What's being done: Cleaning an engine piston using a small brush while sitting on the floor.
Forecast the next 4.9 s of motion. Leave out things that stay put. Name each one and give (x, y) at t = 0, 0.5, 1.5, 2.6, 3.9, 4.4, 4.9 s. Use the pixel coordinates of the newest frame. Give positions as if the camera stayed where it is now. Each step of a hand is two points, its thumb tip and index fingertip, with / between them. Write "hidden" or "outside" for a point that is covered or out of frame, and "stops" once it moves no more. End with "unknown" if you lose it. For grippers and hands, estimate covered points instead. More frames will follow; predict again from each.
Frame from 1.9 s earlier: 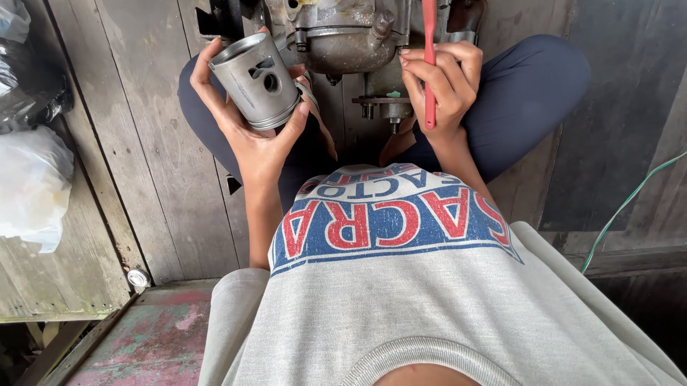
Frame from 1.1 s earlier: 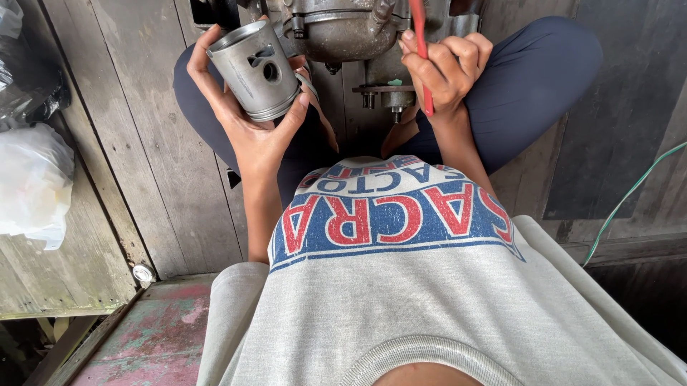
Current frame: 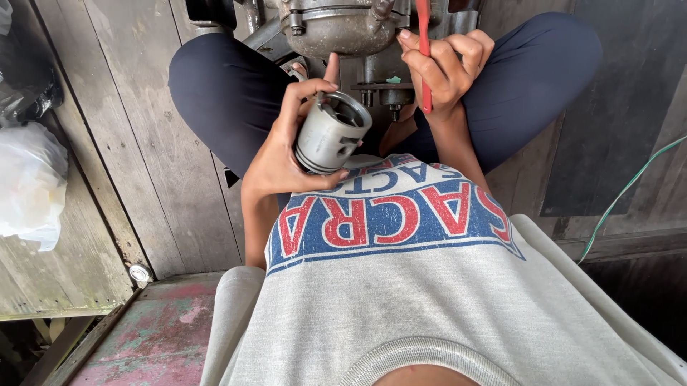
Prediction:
silver engine piston: (331, 133) (332, 120) (336, 112) (338, 108) stops
small red brush: (425, 46) (421, 50) (430, 50) (441, 51) (437, 52) (428, 47) (443, 47)
left hand: (342, 174)/(330, 89) (352, 162)/(324, 67) (357, 155)/(325, 57) (359, 148)/(326, 52) stops
right hand: (401, 29)/(401, 50) (403, 43)/(400, 58) (398, 39)/(405, 54) (400, 38)/(418, 56) (407, 25)/(415, 46) (407, 33)/(412, 45) (422, 18)/(426, 40)

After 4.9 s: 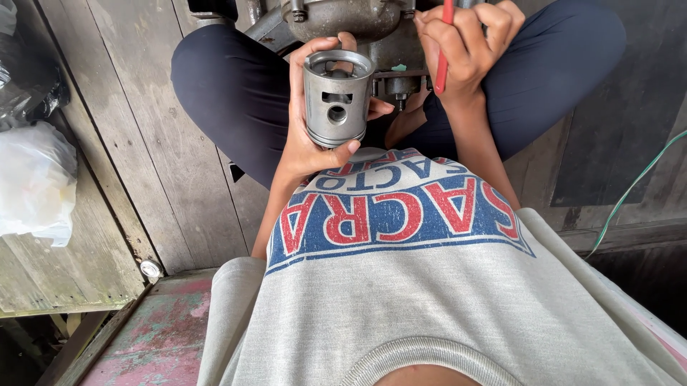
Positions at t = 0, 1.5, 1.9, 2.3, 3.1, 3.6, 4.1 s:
small red brush: (445, 32) (444, 43) (445, 48) (430, 30) (444, 46) (436, 43) (456, 74)
right hand: (423, 2)/(426, 26) (406, 12)/(424, 41) (406, 20)/(427, 45) (411, 18)/(420, 34) (411, 16)/(425, 35) (425, 18)/(423, 33) (429, 20)/(430, 35)

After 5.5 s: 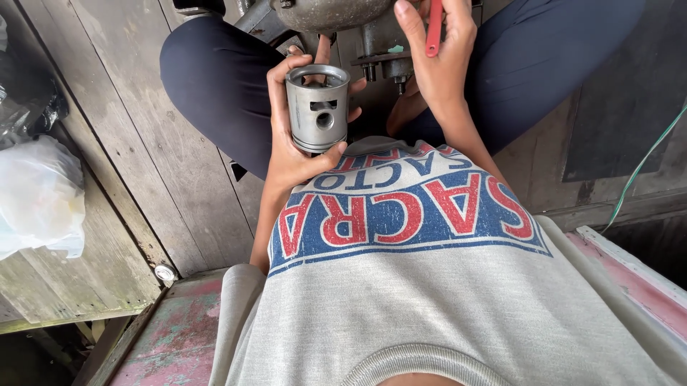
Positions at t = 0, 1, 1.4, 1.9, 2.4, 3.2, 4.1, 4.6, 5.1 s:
silver engine piston: (318, 109) (316, 103) (317, 103) (318, 103) (319, 102) (317, 100) (323, 99) (370, 100) (366, 101)
small red brush: (435, 19) (428, 29) (435, 27) (429, 29) (431, 28) (430, 28) (423, 30) (423, 22) outside
left hand: (344, 146)/(305, 60) (344, 139)/(303, 58) (345, 139)/(303, 58) (346, 140)/(306, 59) (347, 140)/(309, 57) (346, 137)/(303, 56) (353, 135)/(310, 55) (393, 141)/(358, 47) (392, 140)/(356, 47)
right hand: (398, 8)/outside outside/(414, 16) outside/(421, 21) outside/(417, 20) outside/(418, 29) outside/(416, 13) outside outside/(401, 3) (392, 4)/(403, 10)

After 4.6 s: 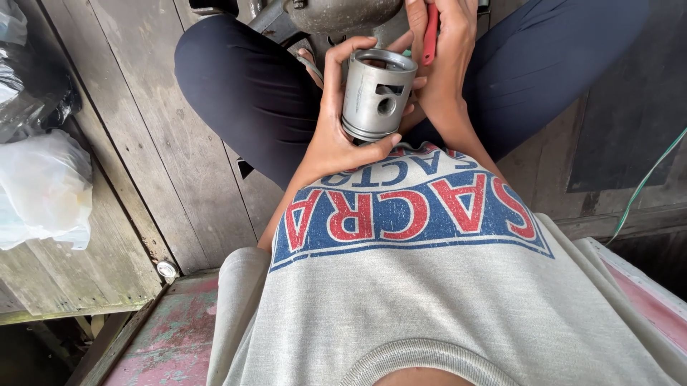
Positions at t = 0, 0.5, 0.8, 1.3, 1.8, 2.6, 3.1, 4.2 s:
silver engine piston: (378, 95) (374, 96) (372, 90) (334, 81) (336, 118) (369, 121) (351, 124) (312, 94)
small red brush: (432, 21) outside (432, 2) (445, 1) outside (286, 45) (286, 42) (621, 58)
left hand: (399, 137)/(368, 42) (398, 136)/(366, 41) (394, 132)/(364, 35) (370, 113)/(313, 33) (363, 146)/(316, 77) (392, 154)/(359, 81) (372, 152)/(332, 87) (357, 122)/(283, 58)
right hand: outside/(411, 2) (402, 4)/(412, 11) (409, 11)/(413, 20) (413, 17)/(424, 18) (429, 14)/(422, 6) (311, 45)/(312, 43) (300, 30)/(305, 33) (582, 78)/(576, 68)

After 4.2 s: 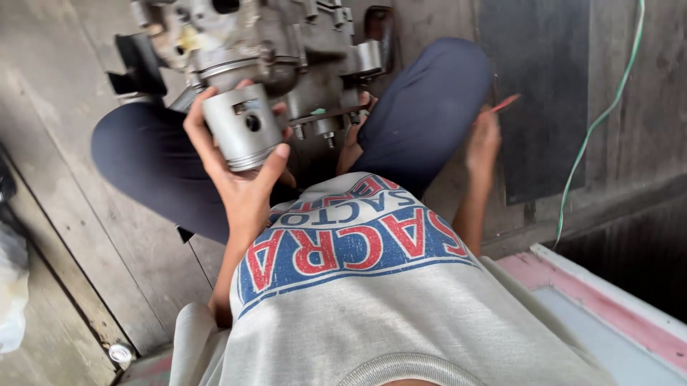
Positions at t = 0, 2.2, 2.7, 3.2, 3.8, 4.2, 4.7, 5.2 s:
silver engine piston: (244, 128) (92, 70) (76, 75) (95, 84) (115, 100) (276, 200) (279, 193) (277, 189)
left hand: (290, 153)/(213, 95) (144, 66)/(34, 39) (122, 65)/(11, 44) (150, 83)/(40, 57) (165, 105)/(65, 62) (283, 231)/(286, 168) (284, 224)/(290, 164) (285, 222)/(288, 162)

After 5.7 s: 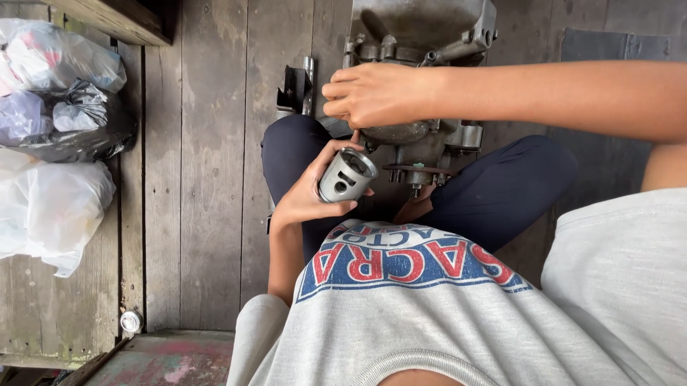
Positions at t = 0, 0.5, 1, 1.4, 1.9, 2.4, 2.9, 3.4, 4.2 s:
silver engine piston: (347, 177) (353, 179) (346, 169) (344, 158) (344, 164) (346, 163) (346, 165) (345, 165) (335, 40)
left hand: (351, 208)/(359, 151) (355, 211)/(366, 156) (353, 198)/(357, 148) (351, 185)/(352, 131) (349, 193)/(356, 138) (350, 193)/(356, 139) (349, 196)/(357, 141) (349, 195)/(356, 141) (359, 61)/(332, 0)
right hand: (358, 115)/(364, 114) (361, 108)/(358, 107) (411, 68)/(401, 51) (404, 102)/(409, 89) (402, 108)/(405, 97) (420, 55)/(410, 37) (413, 66)/(417, 35) (420, 49)/(419, 42) (419, 69)/(406, 62)

